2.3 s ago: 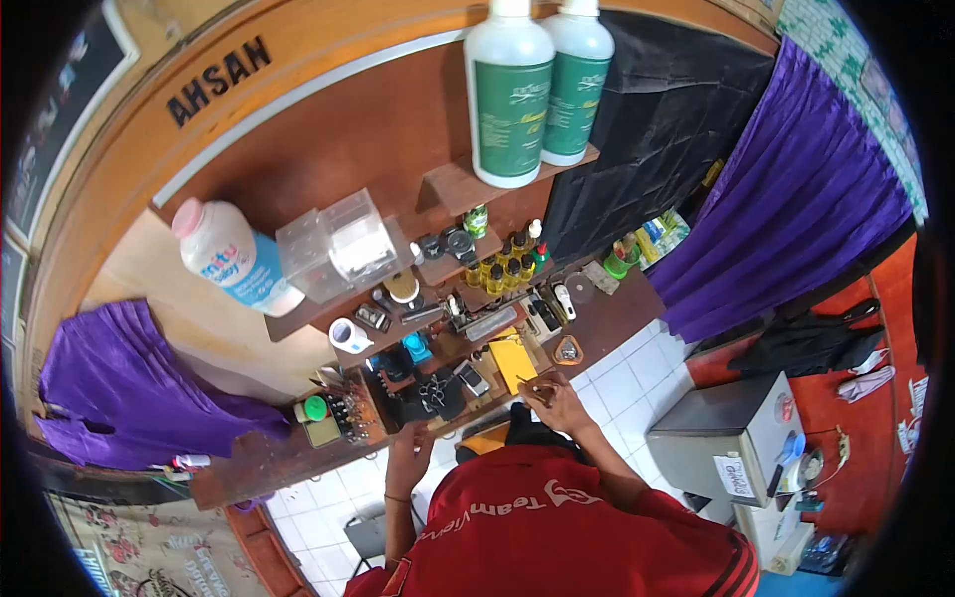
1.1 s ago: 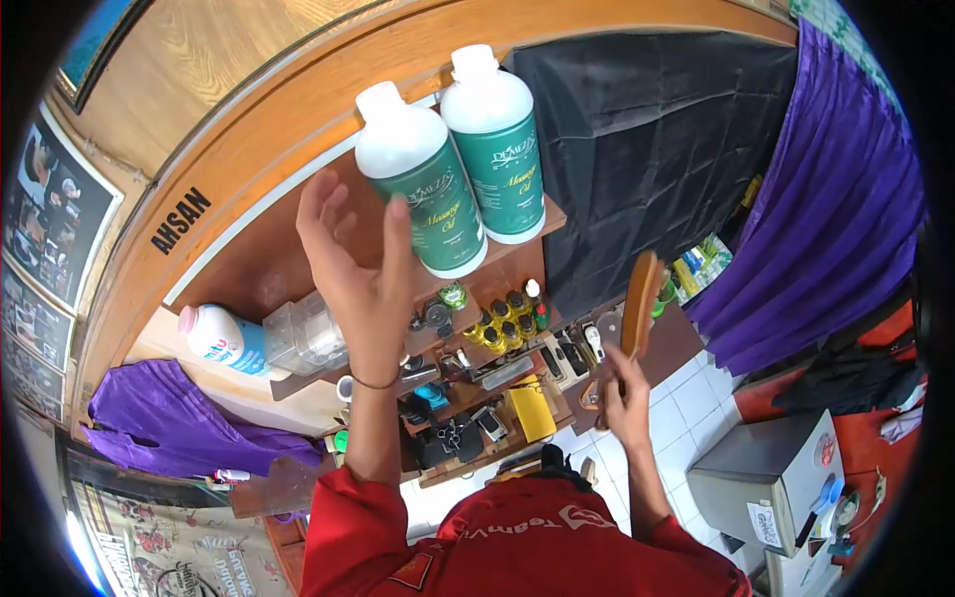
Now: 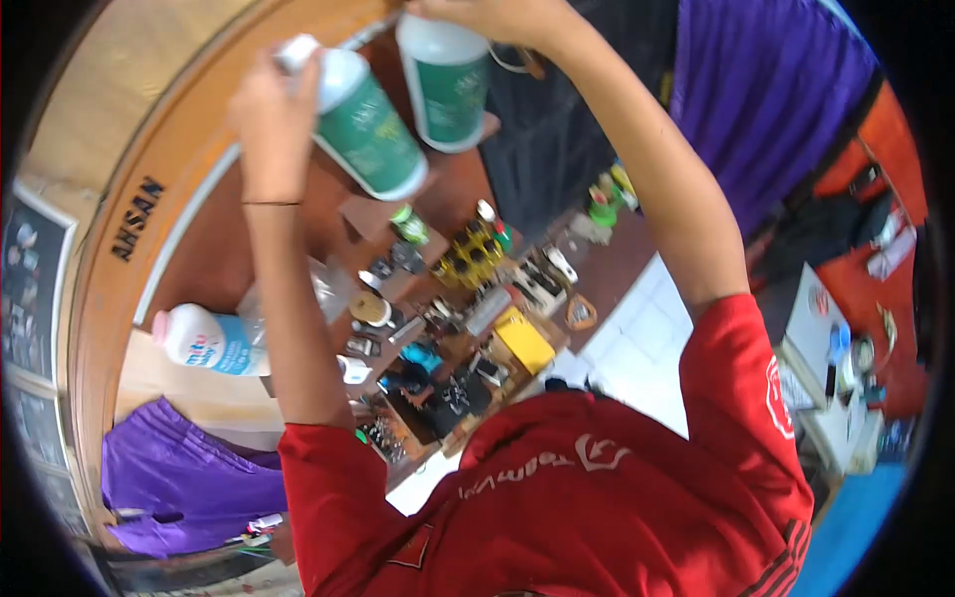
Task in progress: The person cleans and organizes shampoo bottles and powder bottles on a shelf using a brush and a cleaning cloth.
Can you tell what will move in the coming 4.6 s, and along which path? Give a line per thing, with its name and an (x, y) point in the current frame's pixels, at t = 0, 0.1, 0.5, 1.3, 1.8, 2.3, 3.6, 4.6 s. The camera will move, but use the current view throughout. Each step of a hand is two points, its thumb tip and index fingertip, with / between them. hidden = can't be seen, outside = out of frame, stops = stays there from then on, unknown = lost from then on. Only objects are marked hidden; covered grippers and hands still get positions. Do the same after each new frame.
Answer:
white massage oil bottle with green label: (360, 122) (359, 125) (493, 160) (588, 276) (594, 266) (591, 274) stops
white massage oil bottle with green label: (446, 75) (459, 79) (623, 179) (611, 283) stops
wooden brush: (530, 60) (556, 78) (707, 121) (637, 251) (646, 248) (610, 278) (538, 105) (480, 104)
left hand: (319, 51)/(285, 54) (322, 54)/(286, 58) (471, 116)/(444, 94) (595, 272)/(590, 262) (602, 265)/(592, 247) (558, 241)/(545, 222) (392, 255)/(356, 235) (411, 265)/(363, 235)
right hand: (419, 1)/outside (453, 2)/outside (660, 153)/(672, 134) (614, 270)/(623, 265) (633, 266)/(650, 256) (616, 310)/(625, 286) (569, 125)/(560, 115) (513, 137)/(505, 110)

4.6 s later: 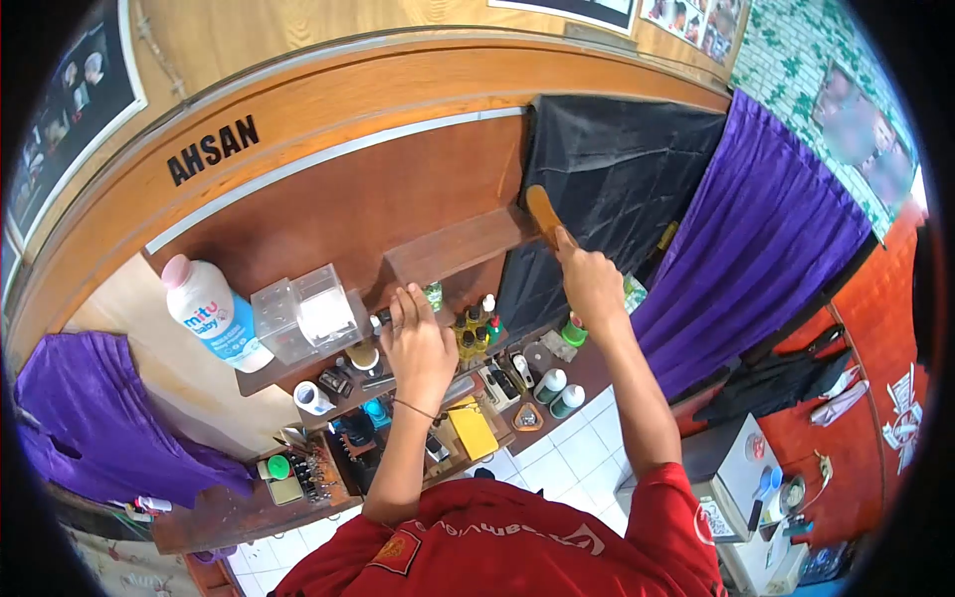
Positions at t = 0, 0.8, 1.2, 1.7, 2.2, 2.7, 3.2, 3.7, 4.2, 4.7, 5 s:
wooden brush: (546, 218) (438, 254) (382, 226) (584, 140) (462, 146) (666, 245) (639, 225) (610, 203) (577, 182) (618, 212) (615, 142)
left hand: (441, 329)/(409, 287) (423, 343)/(404, 283) (451, 334)/(425, 286) (446, 329)/(419, 294) (450, 322)/(422, 286) (451, 323)/(424, 287) (450, 325)/(422, 285) (459, 329)/(454, 314) (448, 316)/(442, 317) (442, 312)/(438, 315) (439, 314)/(435, 317)
right hand: (562, 256)/(563, 230) (487, 321)/(489, 269) (429, 310)/(432, 257) (585, 187)/(593, 160) (519, 221)/(508, 173) (657, 282)/(678, 270) (553, 529)/(551, 536) (535, 504)/(540, 509) (570, 245)/(583, 231) (594, 229)/(589, 231) (593, 178)/(594, 180)

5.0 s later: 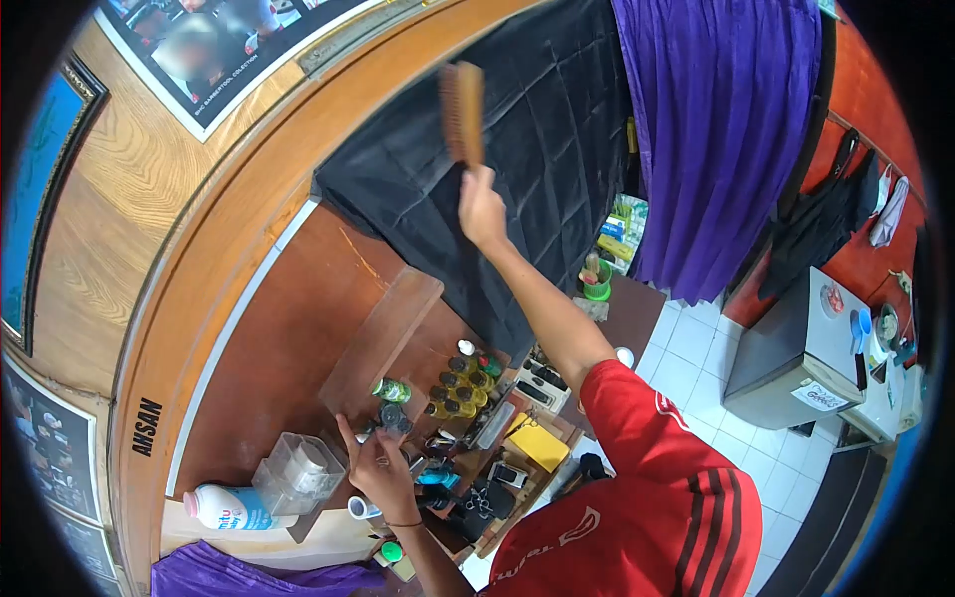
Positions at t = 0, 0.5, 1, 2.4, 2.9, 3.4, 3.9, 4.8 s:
wooden brush: (466, 116) (455, 104) (446, 85) (567, 92) (411, 95) (274, 255) (255, 313) (186, 484)
left hand: (378, 436)/(380, 436) (361, 422)/(351, 411) (386, 389)/(363, 372) (388, 398)/(356, 377) (388, 397)/(356, 378) (390, 407)/(349, 385) stops
right hand: (468, 176)/(475, 172) (474, 169)/(475, 153) (526, 119)/(497, 90) (605, 113)/(595, 93) (525, 130)/(503, 91) (362, 273)/(330, 243) (339, 366)/(295, 331) (270, 528)/(218, 506)

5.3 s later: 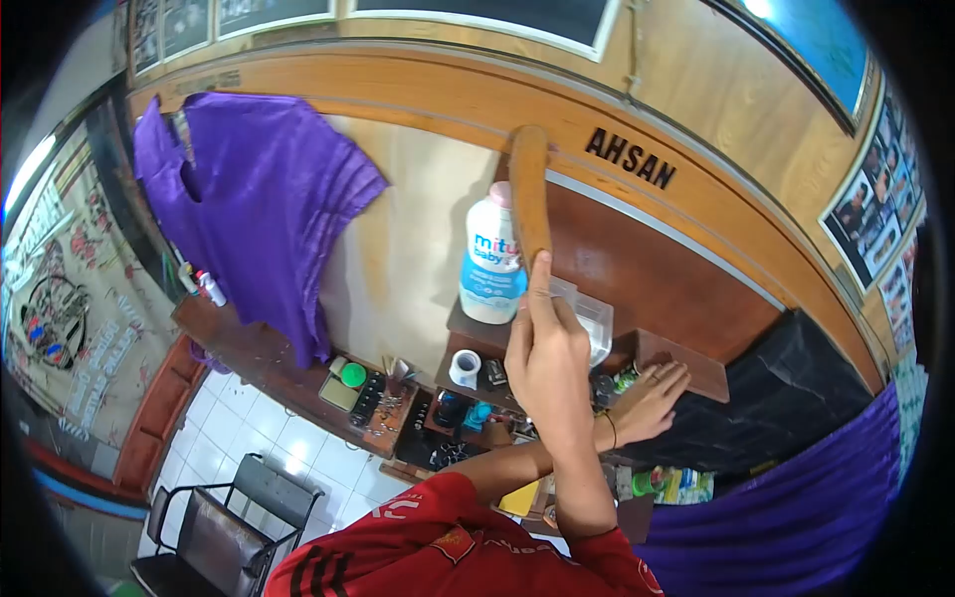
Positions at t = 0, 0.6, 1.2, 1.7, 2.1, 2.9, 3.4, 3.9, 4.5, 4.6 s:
wooden brush: (531, 194) (531, 200) (422, 165) (279, 229) (554, 171) (828, 324) (866, 362) (862, 337) (875, 359) (876, 350)
left hand: (663, 409)/(679, 368) (514, 313)/(460, 263) (523, 307)/(487, 268) (517, 308)/(461, 262) (513, 317)/(464, 266) (705, 325)/(714, 275) (726, 360)/(733, 324) (734, 381)/(738, 349) (732, 379)/(740, 349) (763, 370)/(777, 339)
right hand: (528, 315)/(547, 252) (546, 307)/(559, 258) (424, 275)/(442, 212) (310, 296)/(311, 252) (570, 282)/(589, 234) (807, 394)/(822, 374) (868, 394)/(865, 391) (862, 381)/(864, 368) (875, 388)/(877, 379) (878, 380)/(878, 370)

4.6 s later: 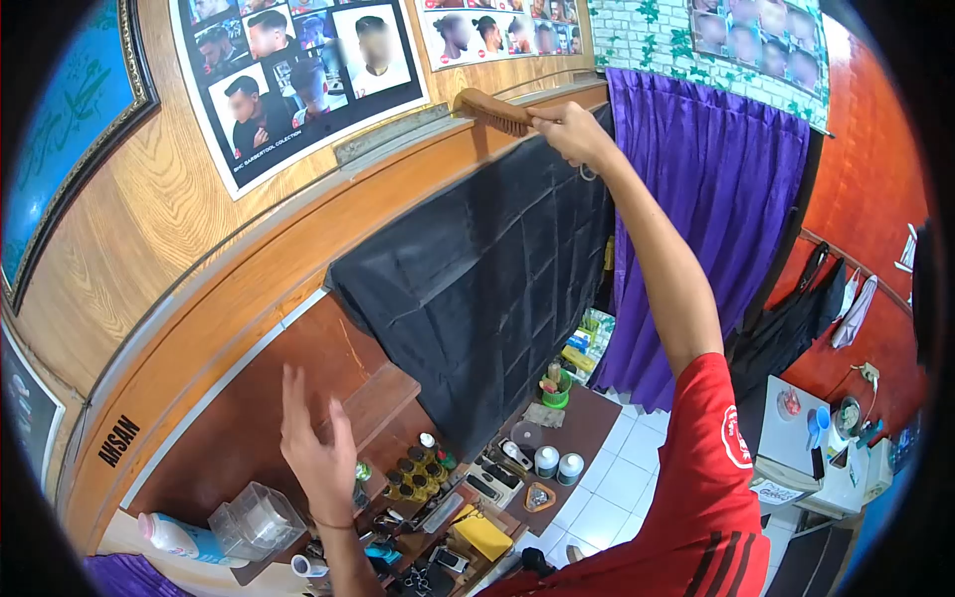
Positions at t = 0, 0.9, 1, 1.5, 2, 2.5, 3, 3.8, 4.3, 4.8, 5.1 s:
wooden brush: (494, 110) (564, 100) (602, 119) (568, 102) (544, 86) (619, 251) hidden hidden hidden hidden hidden
left hand: (330, 404)/(298, 370) (321, 260)/(283, 210) (326, 263)/(283, 210) (334, 254)/(290, 207) (335, 255)/(288, 210) (341, 257)/(288, 210) (457, 378)/(395, 306) (431, 565)/(428, 560) outside outside/(516, 577) outside/(593, 561)
right hand: (537, 121)/(529, 114) (585, 108)/(585, 106) (615, 120)/(622, 118) (584, 100)/(596, 102) (569, 93)/(569, 92) (622, 261)/(634, 276) (626, 584)/(627, 592) (576, 581)/(588, 585) (588, 571)/(595, 576) (588, 584)/(595, 592) (580, 578)/(588, 585)

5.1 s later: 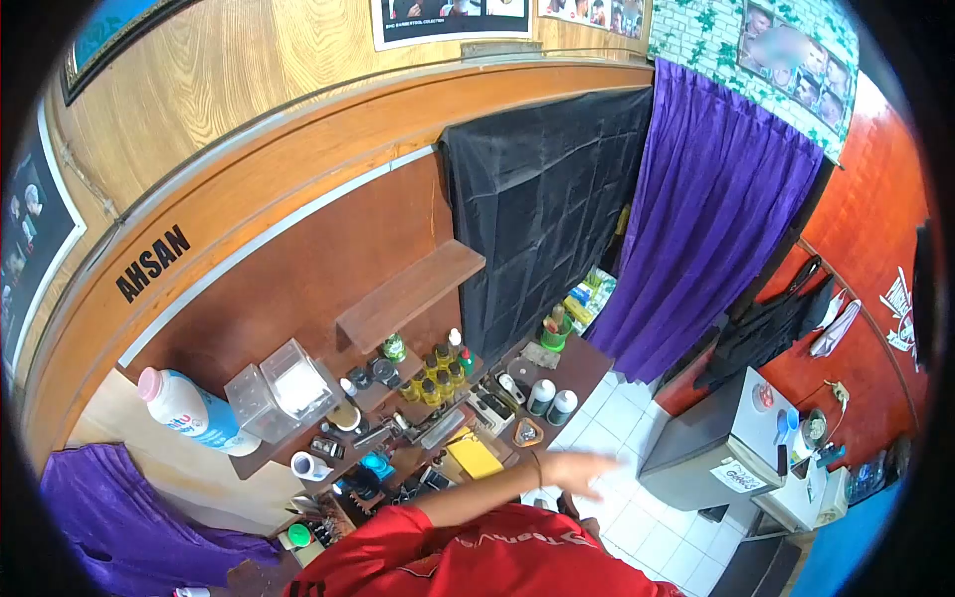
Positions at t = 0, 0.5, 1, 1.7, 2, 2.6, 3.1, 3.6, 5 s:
wooden brush: hidden (528, 255) (517, 140) (603, 107) (617, 102) (593, 52) (664, 80) (657, 77) (630, 62)
left hand: (594, 498)/(622, 452) (560, 489)/(555, 450) (555, 443)/(535, 414) (465, 300)/(454, 285) (440, 301)/(436, 292) (442, 295)/(439, 288) (445, 285)/(442, 283) (443, 289)/(442, 284) (557, 104)/(562, 59)
right hand: (573, 507)/(579, 517) (555, 328)/(559, 303) (552, 193)/(549, 175) (623, 139)/(623, 131) (627, 122)/(626, 120) (640, 70)/(628, 63) (668, 79)/(672, 78) (664, 81)/(671, 83) (645, 70)/(650, 72)

